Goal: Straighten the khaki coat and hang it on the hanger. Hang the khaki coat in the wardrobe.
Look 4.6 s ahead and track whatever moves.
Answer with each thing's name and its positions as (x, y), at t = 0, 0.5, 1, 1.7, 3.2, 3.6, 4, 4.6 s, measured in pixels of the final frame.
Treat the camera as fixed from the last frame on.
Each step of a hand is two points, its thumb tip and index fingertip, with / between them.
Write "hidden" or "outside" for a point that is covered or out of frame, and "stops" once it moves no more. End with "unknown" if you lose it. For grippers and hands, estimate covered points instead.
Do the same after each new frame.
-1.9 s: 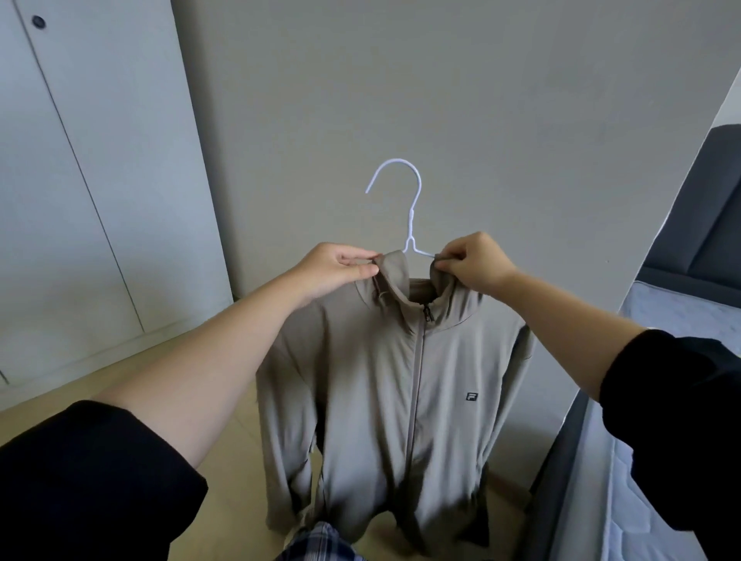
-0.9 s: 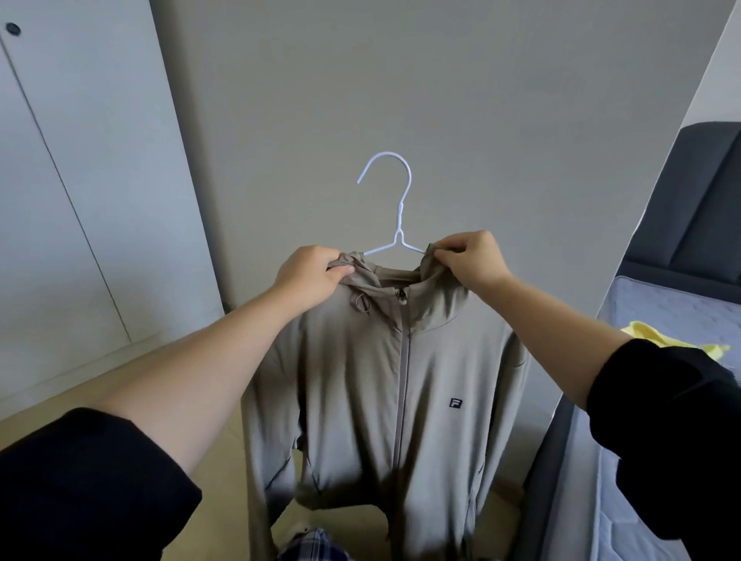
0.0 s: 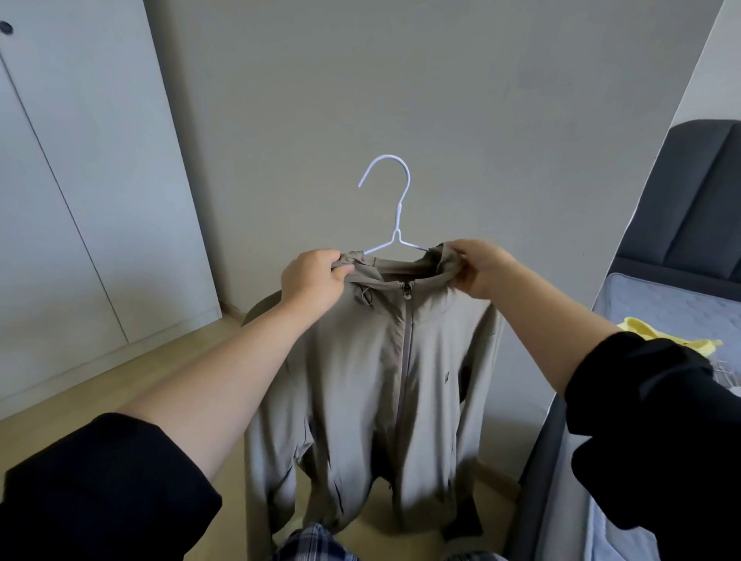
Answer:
khaki zip-up coat: (380, 393) (374, 389) (372, 412) (313, 362) outside outside outside outside
white wire hanger: (397, 228) (387, 222) (361, 209) (264, 209) outside outside outside outside
white wardrobe door with right-side hinges: (38, 231) (38, 231) (38, 231) (38, 231) (38, 231) (38, 231) (38, 231) outside
left hand: (344, 262)/(324, 276) (334, 256)/(311, 270) (310, 250)/(300, 257) (236, 249)/(223, 258) outside outside outside outside
right hand: (443, 252)/(443, 248) (461, 246)/(443, 247) (430, 250)/(451, 235) (332, 223)/(339, 225) outside outside outside outside

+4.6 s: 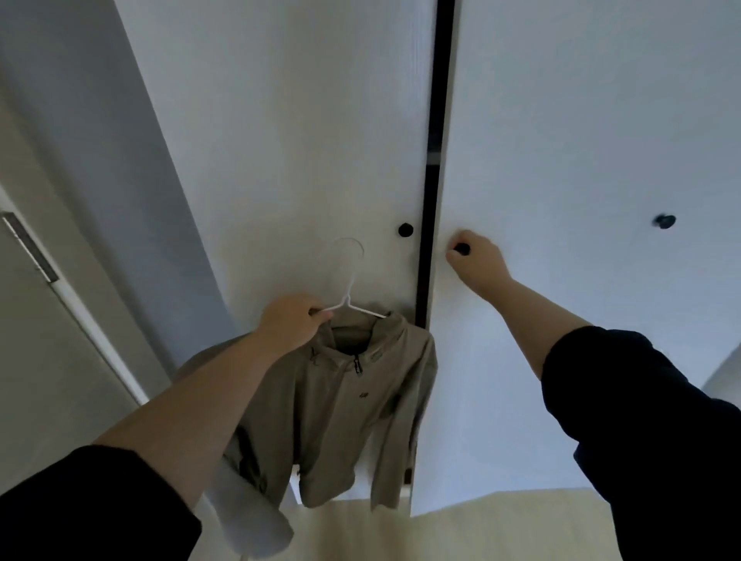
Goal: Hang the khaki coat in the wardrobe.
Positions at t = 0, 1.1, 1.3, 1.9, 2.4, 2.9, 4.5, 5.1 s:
khaki zip-up coat: (324, 416) outside outside outside outside (587, 434) outside outside
white wire hanger: (347, 295) (579, 398) (600, 409) (637, 437) (610, 373) (526, 286) (329, 388) (288, 388)
white wardrobe door with right-side hinges: (556, 237) outside outside outside outside stops
white wardrobe door with left-side hinges: (307, 191) (307, 191) (307, 191) (307, 191) (307, 191) (307, 191) (146, 364) (73, 385)
left hand: (330, 308)/(322, 320) (543, 415)/(527, 443) (563, 426)/(551, 450) (590, 442)/(577, 473) (586, 391)/(564, 407) (463, 303)/(463, 287) (136, 496)/(143, 498) (191, 453)/(193, 479)
right hand: (451, 251)/(449, 253) outside outside outside (683, 441)/(676, 440) (567, 318)/(578, 322) (344, 446)/(353, 436) (274, 443)/(259, 445)

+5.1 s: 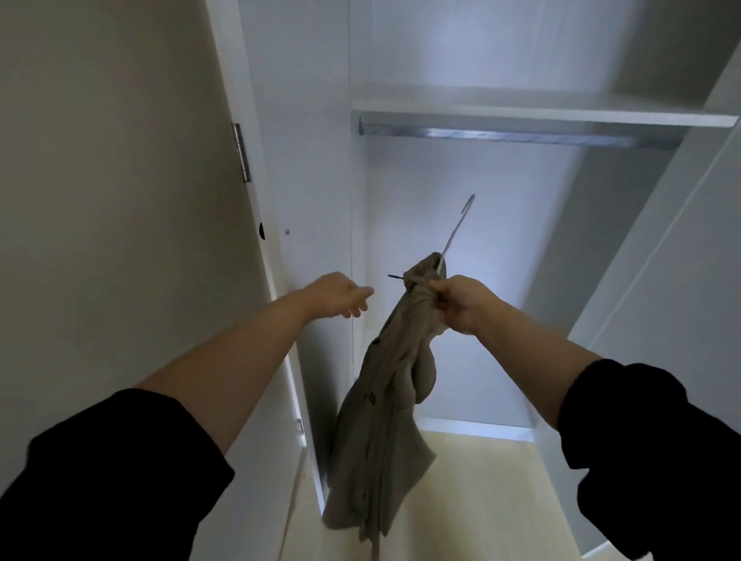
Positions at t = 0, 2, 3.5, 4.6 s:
khaki zip-up coat: (388, 399) (379, 251) (471, 284) hidden
white wire hanger: (443, 253) (389, 156) hidden hidden
left hand: (375, 287)/(366, 311) (367, 181)/(365, 189) outside unknown
right hand: (427, 290)/(419, 289) (403, 192)/(399, 194) outside unknown

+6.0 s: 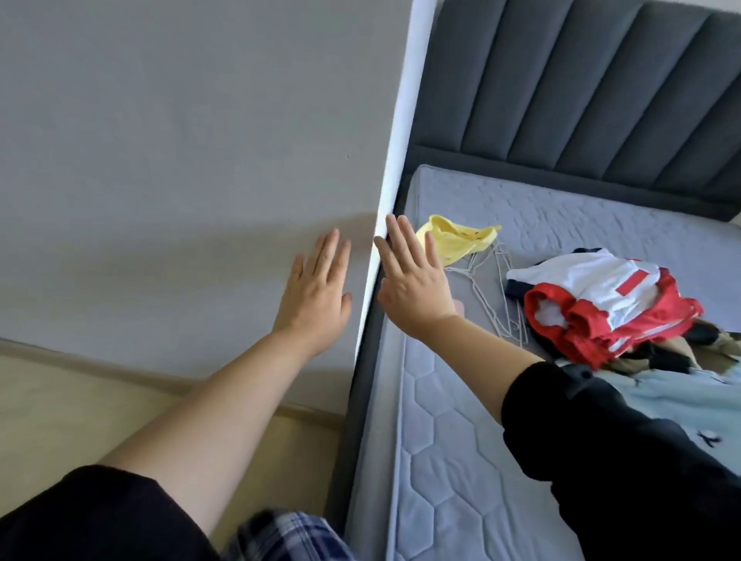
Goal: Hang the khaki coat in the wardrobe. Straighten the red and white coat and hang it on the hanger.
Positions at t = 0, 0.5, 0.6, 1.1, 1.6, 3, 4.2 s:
red and white coat: (608, 307) (608, 307) (608, 307) (608, 307) (601, 306) (483, 413) (464, 463)
left hand: (345, 289)/(342, 239) (465, 372)/(473, 323) (472, 393)/(477, 344) (489, 442)/(475, 389) (483, 437)/(471, 390) (425, 421)/(445, 447) (425, 440)/(439, 417)
right hand: (394, 283)/(385, 240) (519, 358)/(522, 321) (534, 370)/(537, 335) (553, 355)/(558, 318) (585, 358)/(589, 330) (462, 425)/(468, 426) (511, 390)/(501, 403)

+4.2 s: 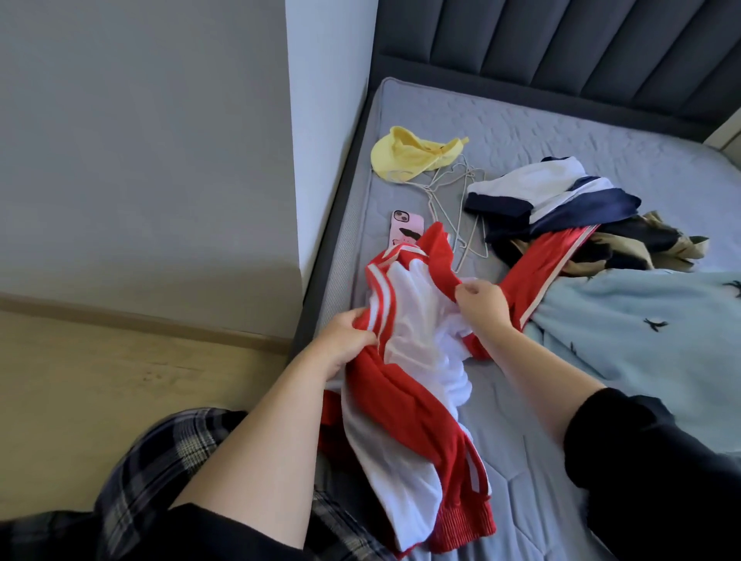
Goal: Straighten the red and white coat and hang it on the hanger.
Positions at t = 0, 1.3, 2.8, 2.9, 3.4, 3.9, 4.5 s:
red and white coat: (417, 370) (397, 336) (408, 389) (415, 395) (413, 407) (419, 412) (418, 425)
left hand: (370, 344)/(386, 321) (318, 285)/(343, 289) (347, 317)/(345, 297) (341, 329)/(353, 317) (333, 316)/(318, 325) (324, 313)/(340, 299) (343, 320)/(337, 320)
right hand: (464, 292)/(453, 305) (424, 281)/(410, 269) (446, 328)/(440, 325) (463, 332)/(456, 342) (430, 318)/(420, 317) (458, 339)/(446, 342) (416, 358)/(434, 353)

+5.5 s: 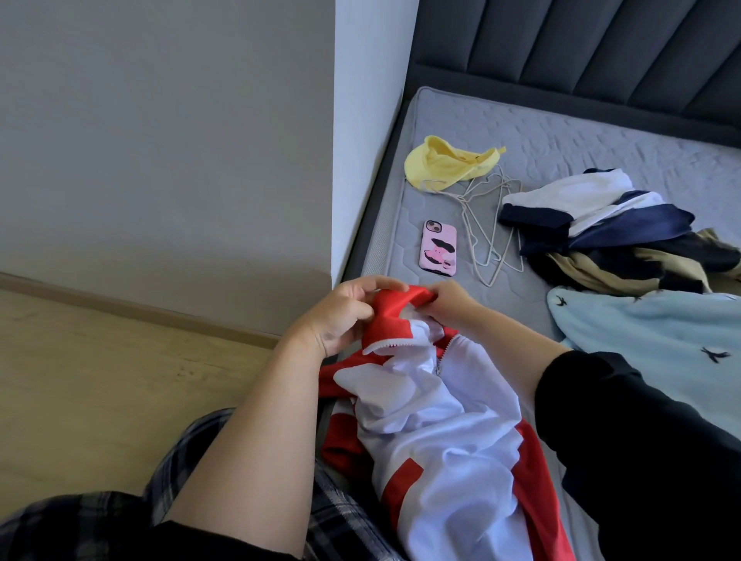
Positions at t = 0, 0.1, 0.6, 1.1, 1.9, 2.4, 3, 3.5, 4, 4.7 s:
red and white coat: (446, 434) (442, 432) (444, 425) (441, 415) (440, 429) (228, 228) outside outside outside outside
left hand: (365, 326)/(403, 295) (332, 313)/(364, 308) (381, 289)/(371, 303) (344, 320)/(358, 315) (318, 282)/(327, 273) outside unknown
right hand: (418, 308)/(420, 314) (424, 298)/(421, 305) (411, 277)/(426, 285) (449, 242)/(437, 239) (457, 281)/(449, 284) outside outside outside unknown

